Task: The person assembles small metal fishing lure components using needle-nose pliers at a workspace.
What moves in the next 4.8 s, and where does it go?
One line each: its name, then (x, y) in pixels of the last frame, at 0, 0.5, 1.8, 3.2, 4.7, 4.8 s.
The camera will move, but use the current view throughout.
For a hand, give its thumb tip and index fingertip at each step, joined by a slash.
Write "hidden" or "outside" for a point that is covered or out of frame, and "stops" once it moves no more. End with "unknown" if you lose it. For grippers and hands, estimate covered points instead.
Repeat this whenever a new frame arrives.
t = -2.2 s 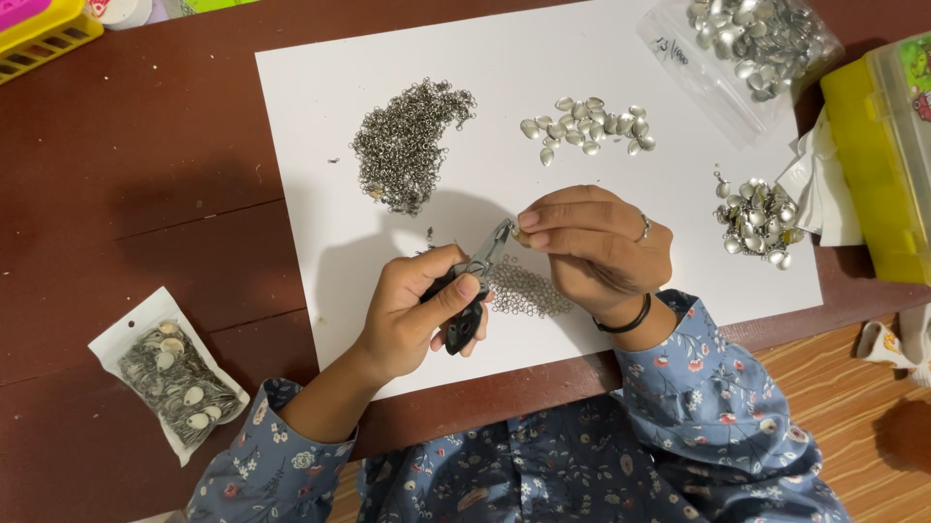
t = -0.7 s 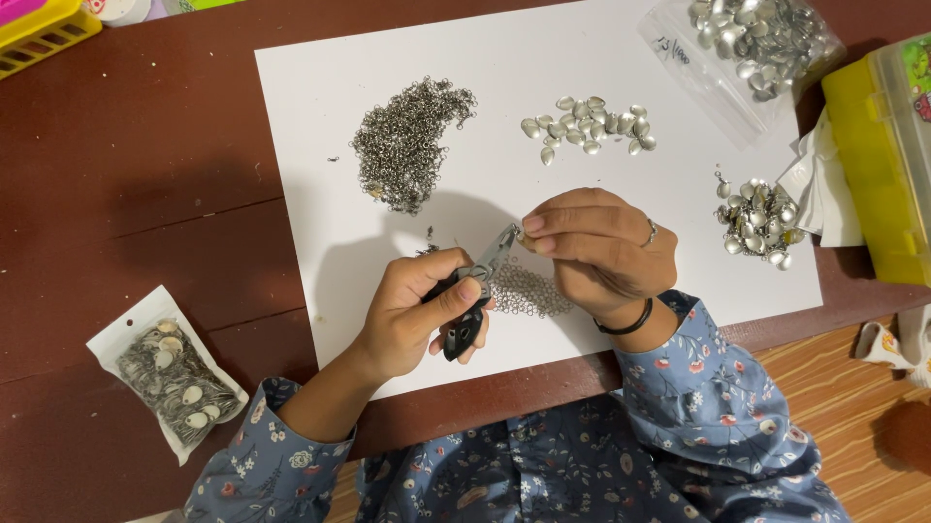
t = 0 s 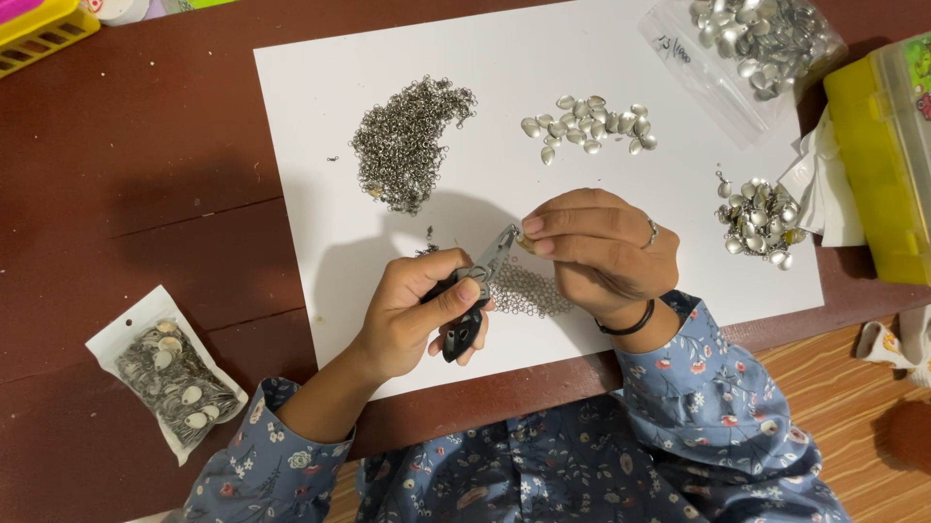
black-handled needle-nose pliers: (474, 279) (475, 279) (465, 293) (439, 246) (441, 234) (435, 238)
silver oval spinner blade: (527, 243) (526, 243) (530, 253) (503, 213) (500, 206) (497, 206)
left hand: (473, 278)/(475, 311) (471, 278)/(477, 313) (466, 297)/(466, 328) (386, 261)/(412, 248) (379, 249)/(399, 241) (400, 261)/(403, 273)
right hand: (537, 224)/(541, 251) (538, 224)/(542, 251) (550, 253)/(546, 257) (494, 209)/(494, 204) (489, 206)/(482, 207) (488, 204)/(480, 204)

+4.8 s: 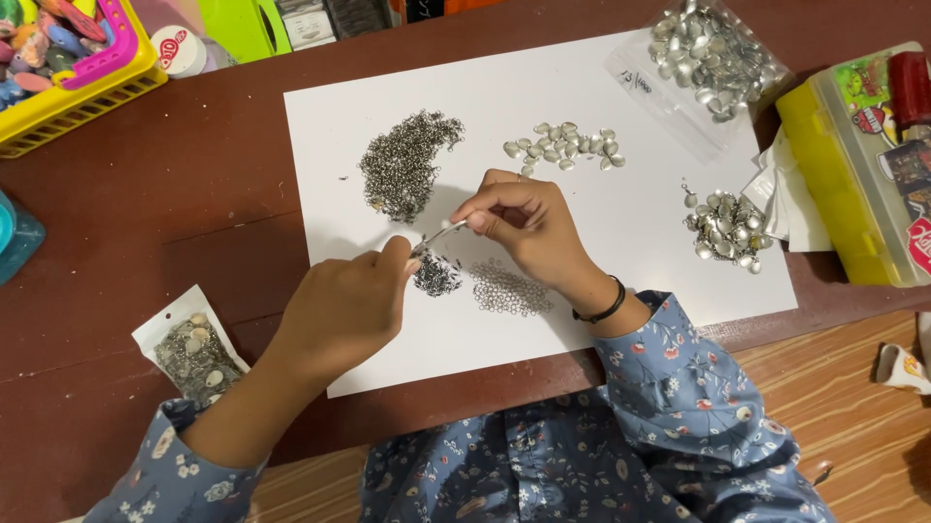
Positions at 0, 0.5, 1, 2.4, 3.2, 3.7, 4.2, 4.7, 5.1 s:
black-handled needle-nose pliers: (419, 248) (420, 242) (512, 223) (415, 176) (422, 192) (444, 215) stops
silver oval spinner blade: (473, 219) (468, 225) (537, 223) hidden hidden hidden hidden hidden hidden
small dark metal swivel: hidden hidden hidden hidden (456, 146) (480, 169) (469, 168) stops
left hand: (387, 268)/(391, 280) (447, 258)/(419, 223) (539, 231)/(504, 261) (419, 205)/(405, 199) (425, 204)/(435, 179) (444, 223)/(450, 191) (437, 222)/(453, 209) (438, 224)/(460, 233) (441, 225)/(460, 233)
right hand: (465, 218)/(458, 218) (465, 222)/(458, 219) (543, 224)/(539, 219) (445, 200)/(447, 184) (461, 157)/(467, 148) (477, 169)/(487, 158) (469, 178)/(482, 169) (493, 160)/(505, 137) (627, 168)/(648, 139)

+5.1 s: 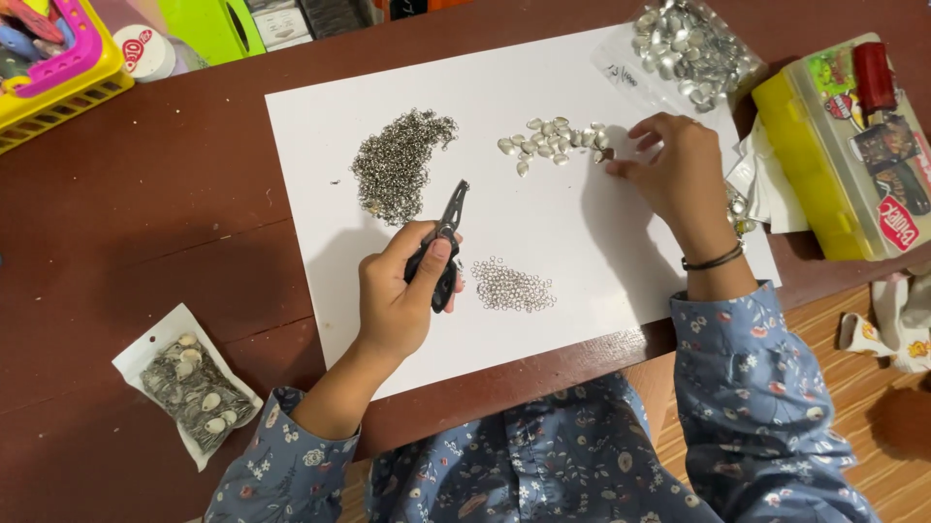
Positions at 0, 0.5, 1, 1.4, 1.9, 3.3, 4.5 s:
black-handled needle-nose pliers: (444, 234) (445, 240) (443, 240) (443, 241) (440, 240) (453, 269) (458, 285)
silver oval spinner blade: (607, 154) (610, 160) (605, 162) (559, 178) (489, 190) (503, 225) (515, 246)
small dark metal swivel: (465, 182) (467, 187) (468, 186) (467, 188) (463, 188) (487, 220) (502, 245)
left hand: (442, 238)/(461, 245) (442, 242)/(461, 249) (441, 244)/(460, 251) (440, 244)/(459, 251) (437, 244)/(456, 251) (447, 266)/(472, 278) (455, 286)/(472, 306)
right hand: (615, 168)/(634, 140) (609, 175)/(623, 166) (604, 177)/(610, 167) (551, 173)/(550, 168) (481, 191)/(481, 184) (502, 211)/(508, 228) (531, 215)/(516, 247)

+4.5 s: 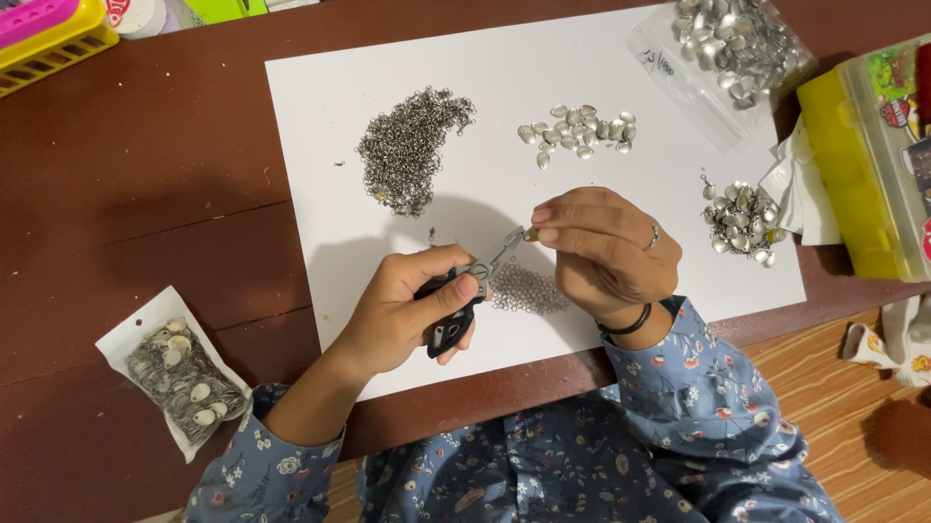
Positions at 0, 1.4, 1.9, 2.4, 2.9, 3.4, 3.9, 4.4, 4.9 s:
black-handled needle-nose pliers: (474, 275) (462, 244) (460, 240) (443, 253) (436, 239) (439, 243) (446, 246) (448, 249) (527, 219)
silver oval spinner blade: (532, 234) (511, 205) (517, 204) (502, 223) (500, 215) (501, 214) (505, 217) (505, 222) (552, 221)
small dark metal swivel: (525, 235) (507, 212) (511, 210) (497, 228) (493, 214) (496, 214) (500, 219) (503, 228) hidden
left hand: (471, 275)/(487, 297) (452, 249)/(463, 242) (436, 253)/(456, 239) (389, 268)/(414, 250) (389, 280)/(408, 269) (385, 273)/(419, 253) (381, 268)/(426, 236) (404, 252)/(419, 228) (559, 227)/(527, 255)
right hand: (558, 205)/(541, 239) (510, 199)/(517, 188) (514, 196)/(523, 183) (496, 220)/(491, 216) (495, 209)/(487, 209) (497, 206)/(486, 206) (501, 210)/(487, 211) (504, 210)/(493, 210) (549, 213)/(545, 208)

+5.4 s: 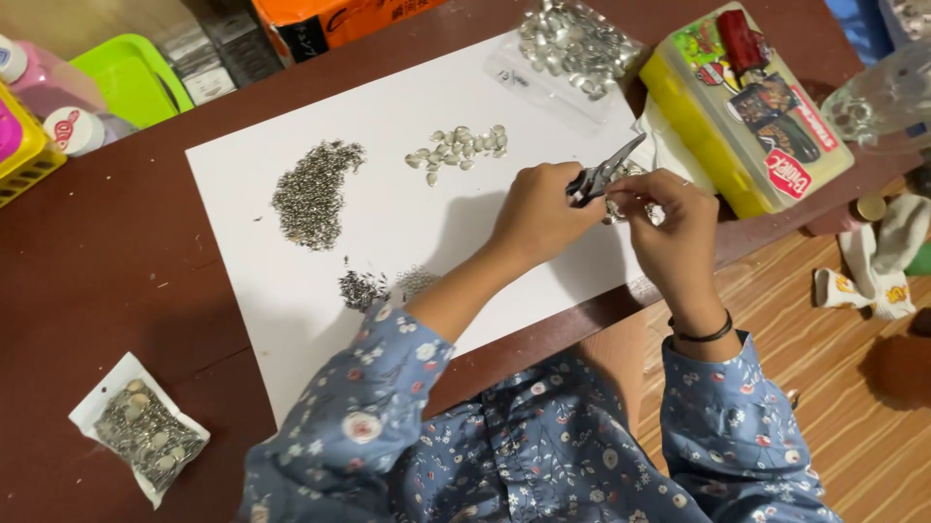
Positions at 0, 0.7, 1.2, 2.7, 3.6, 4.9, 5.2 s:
black-handled needle-nose pliers: (592, 182) (317, 199) (321, 200) (316, 240) (331, 251) stops
small dark metal swivel: hidden hidden hidden (345, 185) (367, 204) (361, 207) (357, 210)
left hand: (595, 201)/(577, 206) (328, 222)/(309, 218) (323, 222)/(313, 227) (317, 245)/(334, 237) (328, 256)/(342, 243) stops
right hand: (614, 195)/(611, 190) (397, 225)/(384, 211) (353, 212)/(339, 203) (350, 192)/(349, 185) (369, 205)/(373, 195) (367, 213)/(379, 205) (367, 214)/(378, 207)

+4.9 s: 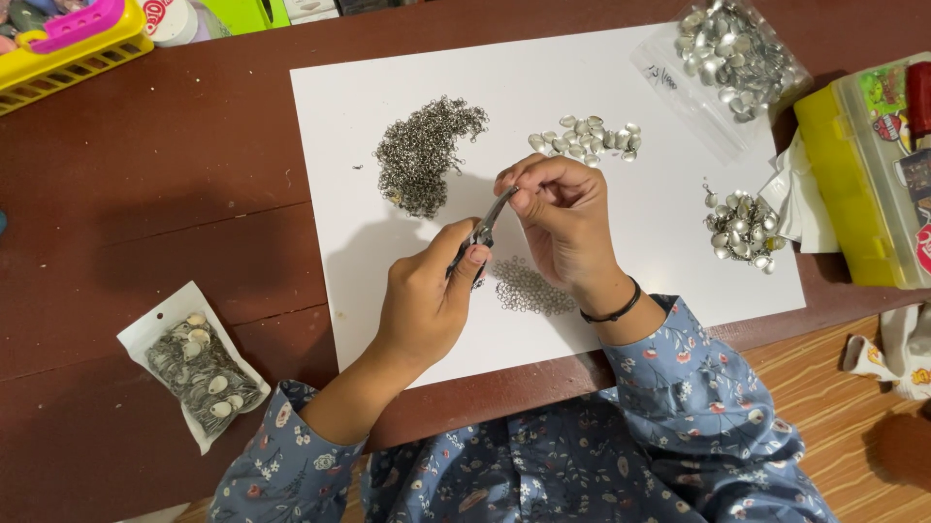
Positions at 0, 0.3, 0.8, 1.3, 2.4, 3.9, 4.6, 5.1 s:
small dark metal swivel: (515, 187) (510, 189) (510, 192) (505, 191) (505, 196) (510, 199) (514, 204) (510, 207)
left hand: (481, 246)/(491, 227) (479, 246)/(492, 229) (478, 247)/(493, 230) (472, 246)/(483, 229) (470, 247)/(484, 262) (478, 250)/(485, 276) stops
right hand: (510, 192)/(525, 185) (510, 193)/(522, 187) (511, 189)/(522, 187) (497, 194)/(502, 189) (502, 196)/(505, 193) (503, 202)/(505, 198) stops

